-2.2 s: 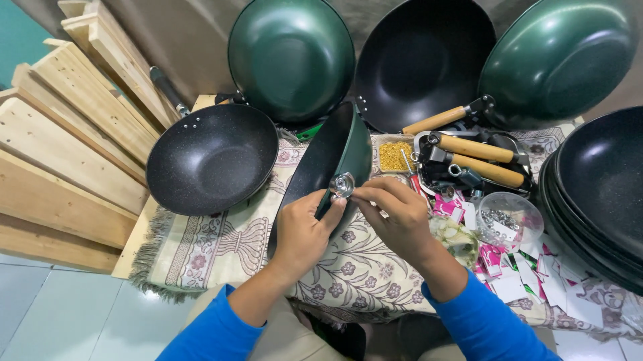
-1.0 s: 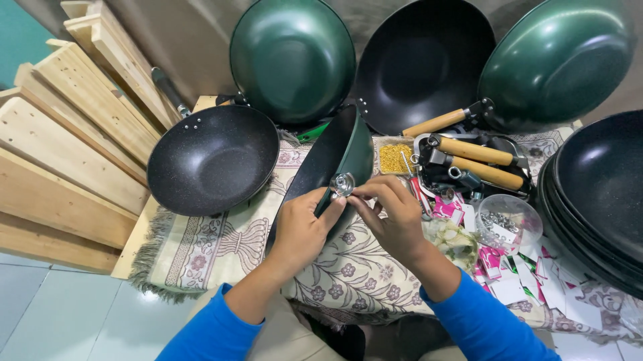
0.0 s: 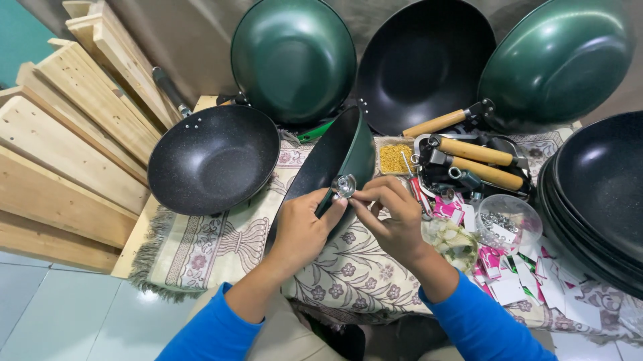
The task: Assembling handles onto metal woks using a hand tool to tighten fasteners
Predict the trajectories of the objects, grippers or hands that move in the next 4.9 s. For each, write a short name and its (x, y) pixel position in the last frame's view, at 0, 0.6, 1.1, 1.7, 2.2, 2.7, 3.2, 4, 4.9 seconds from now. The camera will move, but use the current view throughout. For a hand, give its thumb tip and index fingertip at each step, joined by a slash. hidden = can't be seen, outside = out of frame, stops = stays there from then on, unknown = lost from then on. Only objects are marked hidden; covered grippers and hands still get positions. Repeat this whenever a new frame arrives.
green wok with black speckled interior: (325, 172) (325, 174) (324, 173) (324, 173) (324, 171) (324, 173) (324, 172) (324, 175) (339, 181)
silver metal handle bracket: (345, 186) (346, 187) (344, 186) (344, 184) (342, 182) (343, 183) (344, 183) (345, 186) (408, 175)
left hand: (343, 195)/(345, 203) (343, 198)/(344, 206) (343, 196)/(345, 200) (340, 193)/(347, 194) (334, 192)/(345, 195) (332, 193)/(344, 196) (332, 192)/(344, 198) (335, 193)/(348, 200) (371, 232)/(378, 199)
right hand: (353, 198)/(355, 193) (352, 200)/(356, 195) (351, 198)/(353, 193) (351, 197)/(353, 192) (351, 192)/(351, 189) (349, 195)/(352, 187) (350, 196)/(352, 190) (353, 198)/(355, 193) (387, 204)/(401, 187)

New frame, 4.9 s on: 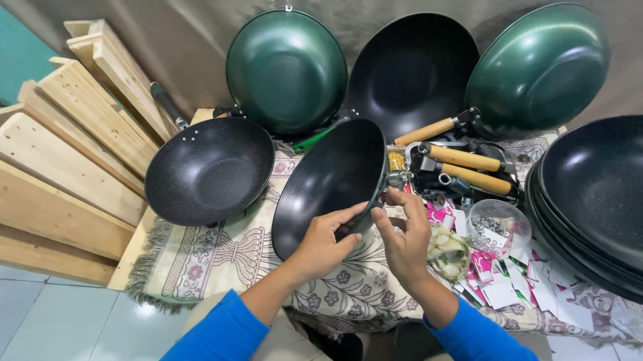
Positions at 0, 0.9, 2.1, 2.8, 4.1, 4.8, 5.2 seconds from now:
green wok with black speckled interior: (330, 188) (334, 212) stops
silver metal handle bracket: (396, 180) (421, 230) hidden hidden hidden (416, 231) (416, 231)
left hand: (361, 236)/(368, 204) (367, 280)/(394, 251) (483, 222)/(482, 220) (399, 196)/(400, 196) (403, 205)/(401, 204) (401, 221)/(402, 220) (398, 221)/(400, 218)
right hand: (376, 208)/(390, 192) (398, 242)/(401, 250) (488, 213)/(486, 217) (403, 200)/(404, 194) (414, 205)/(413, 200) (410, 214)/(411, 220) (408, 216)/(410, 225)

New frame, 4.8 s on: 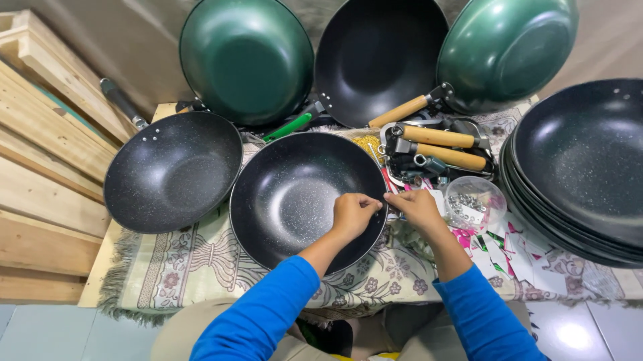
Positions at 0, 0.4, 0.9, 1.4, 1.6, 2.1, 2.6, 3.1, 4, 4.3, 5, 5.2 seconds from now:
silver metal handle bracket: (395, 216) (395, 216) (395, 216) (395, 216) (395, 216) (395, 216) (395, 216) (395, 216) (395, 216) (395, 202) (392, 196) (392, 196)
left hand: (378, 206)/(379, 204) (375, 206)/(378, 202) (374, 203)/(374, 202) (374, 204)/(374, 203) (375, 206)/(375, 204) (391, 188)/(391, 186) (461, 207)/(458, 208) (449, 203)/(451, 195) (377, 230)/(375, 199) (378, 223)/(375, 192) (379, 217)/(376, 186) (378, 217)/(376, 186)
right hand: (387, 198)/(389, 204) (386, 200)/(389, 208) (382, 198)/(387, 207) (383, 198)/(387, 207) (384, 196)/(386, 205) (458, 185)/(459, 181) (462, 196)/(468, 202) (464, 190)/(466, 192) (389, 191)/(394, 185) (386, 199)/(386, 187) (383, 199)/(383, 186) (380, 198)/(382, 186)

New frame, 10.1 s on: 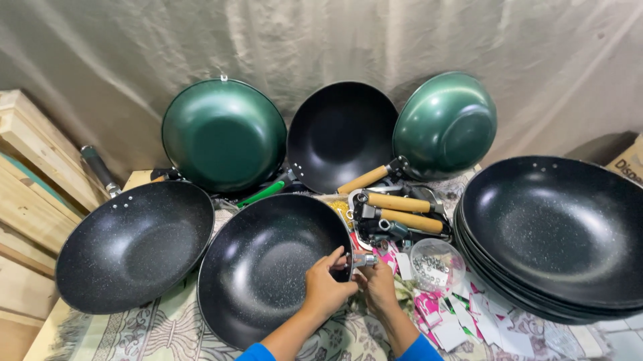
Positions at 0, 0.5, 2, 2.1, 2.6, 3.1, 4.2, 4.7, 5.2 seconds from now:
silver metal handle bracket: (365, 260) (365, 264) (368, 273) (368, 273) (368, 270) (366, 270) stops
left hand: (352, 286)/(343, 249) (353, 289)/(344, 252) (354, 298)/(347, 263) stops
right hand: (353, 263)/(351, 257) (352, 266)/(347, 261) (353, 277)/(353, 263) (352, 277)/(352, 264) (359, 281)/(356, 275) (349, 269)/(348, 260) (357, 273)/(356, 267) (352, 272)/(351, 265) (353, 271)/(355, 273)

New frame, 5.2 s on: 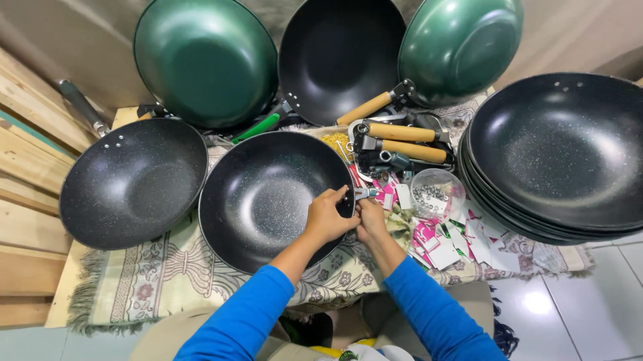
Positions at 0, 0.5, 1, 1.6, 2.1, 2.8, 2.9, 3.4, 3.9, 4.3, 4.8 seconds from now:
left hand: (355, 217)/(345, 187) (358, 219)/(346, 188) (403, 200)/(404, 179) (427, 201)/(425, 201) (432, 197)/(429, 199) (338, 183)/(338, 186) (337, 184)/(337, 188) (342, 193)/(342, 195) (343, 209)/(344, 211) (343, 211)/(344, 209) (344, 212)/(347, 207)
right hand: (354, 199)/(356, 201) (351, 200)/(354, 197) (423, 190)/(421, 182) (427, 186)/(424, 189) (433, 182)/(432, 188) (341, 187)/(343, 183) (338, 190)/(340, 186) (344, 196)/(345, 192) (353, 214)/(353, 211) (358, 213)/(355, 209) (358, 212)/(355, 209)

